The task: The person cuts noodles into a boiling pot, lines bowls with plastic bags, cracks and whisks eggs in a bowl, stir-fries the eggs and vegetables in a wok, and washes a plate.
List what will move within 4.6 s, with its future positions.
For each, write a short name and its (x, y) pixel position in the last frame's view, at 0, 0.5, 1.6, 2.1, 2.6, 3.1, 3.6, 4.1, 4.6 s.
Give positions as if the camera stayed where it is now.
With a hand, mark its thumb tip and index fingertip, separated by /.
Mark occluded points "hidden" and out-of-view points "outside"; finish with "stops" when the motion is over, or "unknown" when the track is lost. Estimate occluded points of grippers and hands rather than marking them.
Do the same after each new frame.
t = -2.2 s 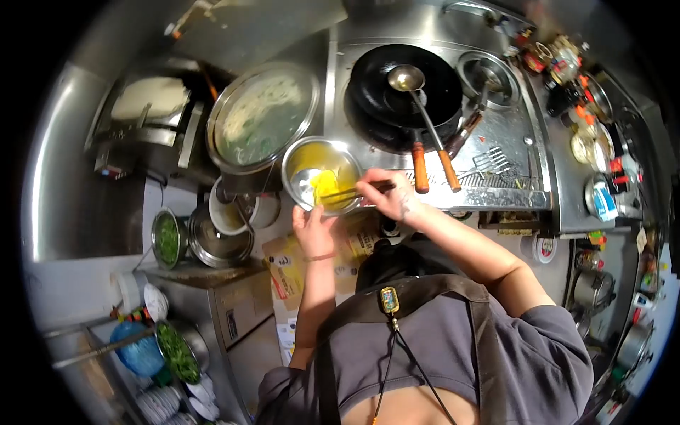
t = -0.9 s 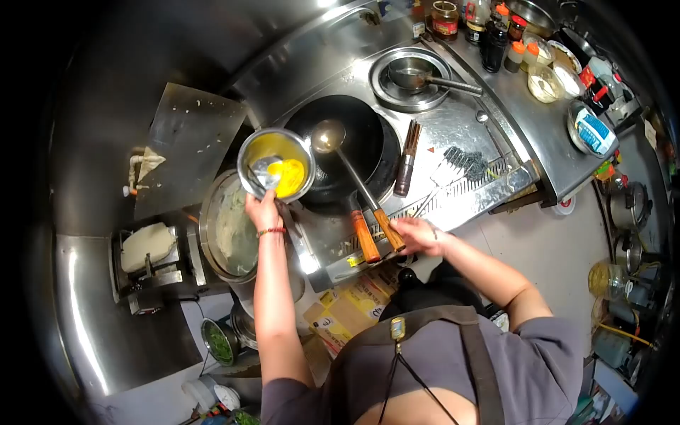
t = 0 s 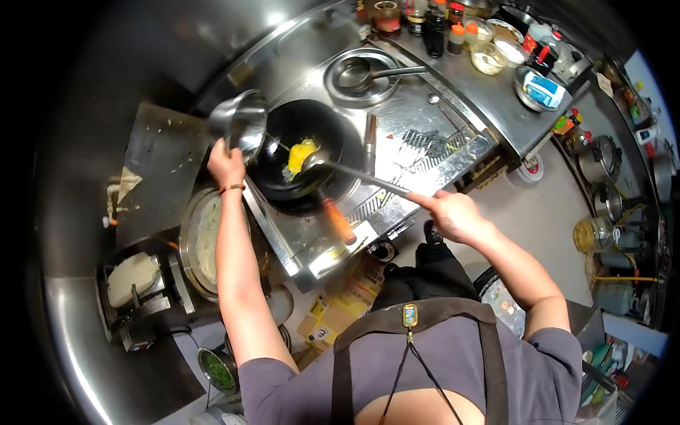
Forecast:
small steel mixing bowl: (240, 126) (349, 86) (490, 81) stops
pair of dark chopsticks: (231, 133) (362, 109) hidden hidden hidden hidden hidden hidden (503, 101)
long steel ladle with wooden handle: (370, 180) (352, 172) (337, 173) (337, 173) (337, 173) (337, 173) (337, 173) (334, 171) (344, 159)
left hand: (232, 151)/(228, 145) (343, 107)/(343, 106) (203, 420)/outside (192, 420)/(195, 411) (245, 387)/(248, 379) (260, 395)/(262, 393) (263, 395)/(266, 396) (328, 359)/(331, 361) (359, 371)/(362, 371)
right hand: (439, 214)/(414, 196) (416, 199)/(406, 171) (351, 199)/(336, 190) (142, 266)/(121, 271) (131, 170)/(122, 166) (136, 192)/(119, 184) (346, 275)/(332, 263) (385, 198)/(382, 177) (387, 177)/(380, 173)

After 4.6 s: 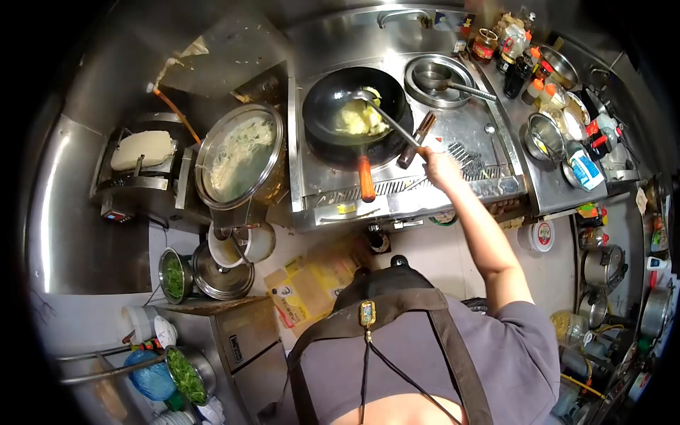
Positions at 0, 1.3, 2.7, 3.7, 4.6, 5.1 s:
long steel ladle with wooden handle: (399, 129) (361, 134) (407, 353) outside outside outside
left hand: (308, 333)/(311, 334) (299, 317)/(300, 318) (380, 376)/(395, 371) outside outside outside
right hand: (429, 159)/(424, 154) (384, 175)/(391, 168) (363, 408)/(368, 395) outside outside outside

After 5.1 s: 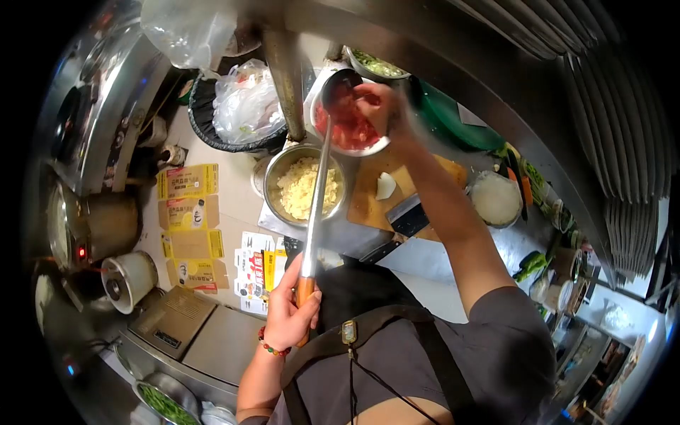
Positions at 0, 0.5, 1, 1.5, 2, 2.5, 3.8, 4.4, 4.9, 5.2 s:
long steel ladle with wooden handle: (318, 202) (339, 216) (331, 208) (361, 230) (426, 234) (479, 249) (253, 397) (91, 317) (40, 240) hidden
handful of chopped tomatoes: (356, 102) (348, 104) (349, 100) (392, 110) (426, 128) (446, 134) (322, 232) (89, 231) (54, 186) (54, 129)
handful of chopped scallions: hidden hidden (391, 52) (394, 111) (466, 146) (500, 170) (232, 348) (58, 264) hidden hidden
handful of green vegetable strips: hidden hidden hidden hidden (542, 179) (533, 181) (529, 189) (65, 134) (51, 143) (51, 143)
left hand: (318, 296)/(306, 254) (351, 299)/(336, 260) (333, 302)/(328, 261) (353, 310)/(350, 265) (415, 320)/(401, 286) (486, 321)/(466, 294) outside/(258, 409) (119, 380)/(116, 356) (43, 271)/(48, 257) (42, 190)/(46, 179)
right hand: (361, 102)/(360, 91) (351, 110)/(354, 84) (391, 57)/(389, 50) (386, 81)/(381, 73) (524, 171)/(526, 167) (535, 172)/(536, 170) (536, 201)/(542, 192) (51, 145)/(52, 134) unknown

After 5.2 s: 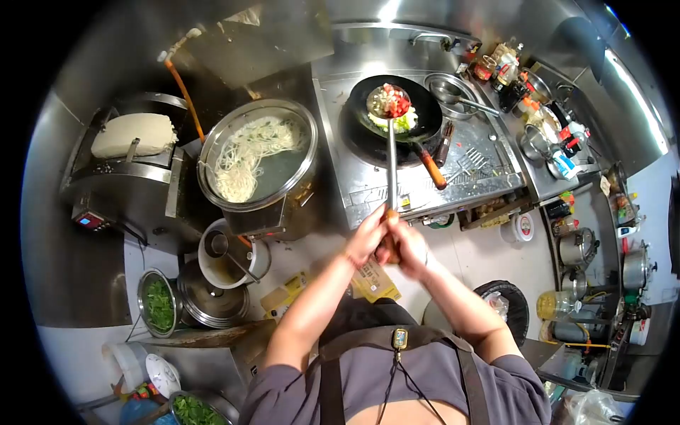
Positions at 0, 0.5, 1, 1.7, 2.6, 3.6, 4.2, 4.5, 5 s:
long steel ladle with wooden handle: (391, 173) (419, 133) (437, 140) hidden hidden hidden hidden hidden hidden
handful of chopped tomatoes: (396, 104) (395, 121) stops
blue plastic bag: (140, 412) (140, 412) (140, 412) (140, 412) (154, 419) outside stops
left hand: (394, 221)/(399, 205) (287, 287)/(291, 284) (306, 373)/(303, 368) outside outside outside outside outside outside
right hand: (390, 224)/(379, 230) (441, 171)/(441, 165) (451, 161)/(450, 157) outside outside outside outside outside outside

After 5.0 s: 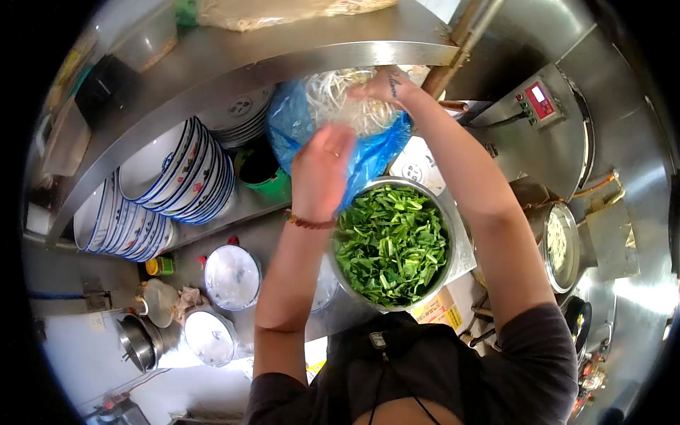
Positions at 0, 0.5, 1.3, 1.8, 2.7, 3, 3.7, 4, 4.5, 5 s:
long steel ladle with wooden handle: hidden hidden (571, 358) (571, 358) (567, 365) (571, 372) (568, 376) (574, 368) (575, 378) (589, 387)
handful of bean sprouts: (348, 100) (362, 114) (612, 305) (595, 331) (592, 347) (583, 347) (580, 342) (574, 337) (574, 329) (574, 329)
left hand: (323, 127)/(334, 118) (338, 124)/(362, 113) (595, 294)/(598, 288) (601, 314)/(595, 317) (571, 370)/(570, 369) (573, 373)/(571, 372) (571, 374)/(570, 373) (568, 371)/(567, 370) (573, 370)/(577, 364) (576, 415)/(579, 410)
right hand: (348, 96)/(361, 64) (359, 117)/(374, 81) (609, 316)/(621, 308) (602, 335)/(601, 333) (567, 393)/(569, 390) (573, 397)/(572, 396) (568, 403)/(570, 400) (574, 393)/(575, 390) (573, 403)/(571, 399) outside

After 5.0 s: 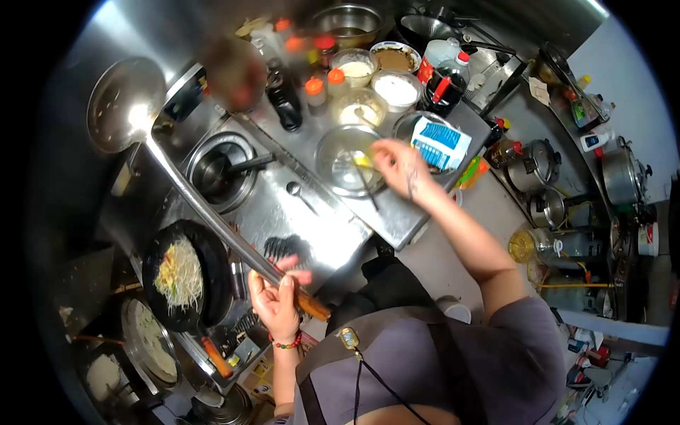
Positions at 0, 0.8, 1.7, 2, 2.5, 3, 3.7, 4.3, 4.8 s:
long steel ladle with wooden handle: (207, 212) (318, 182) (320, 179) (336, 169) (342, 161) (344, 159) (337, 163) (347, 157) (341, 151)
small metal seasoning spoon: (364, 116) (373, 117) (402, 87) (397, 88) (397, 89) (401, 83) (395, 93) (397, 81) (405, 72)
left hand: (286, 277)/(269, 255) (336, 231)/(323, 213) (334, 221)/(326, 206) (346, 203)/(341, 189) (353, 193)/(351, 179) (354, 189)/(352, 176) (349, 195)/(346, 180) (355, 184)/(354, 173) (354, 178)/(350, 164)
right hand: (380, 157)/(375, 148) (385, 116)/(382, 114) (409, 88)/(407, 87) (410, 92)/(409, 94) (413, 95)/(411, 94) (417, 91)/(416, 91) (410, 100)/(409, 100) (418, 92)/(417, 93) (420, 84)/(419, 81)

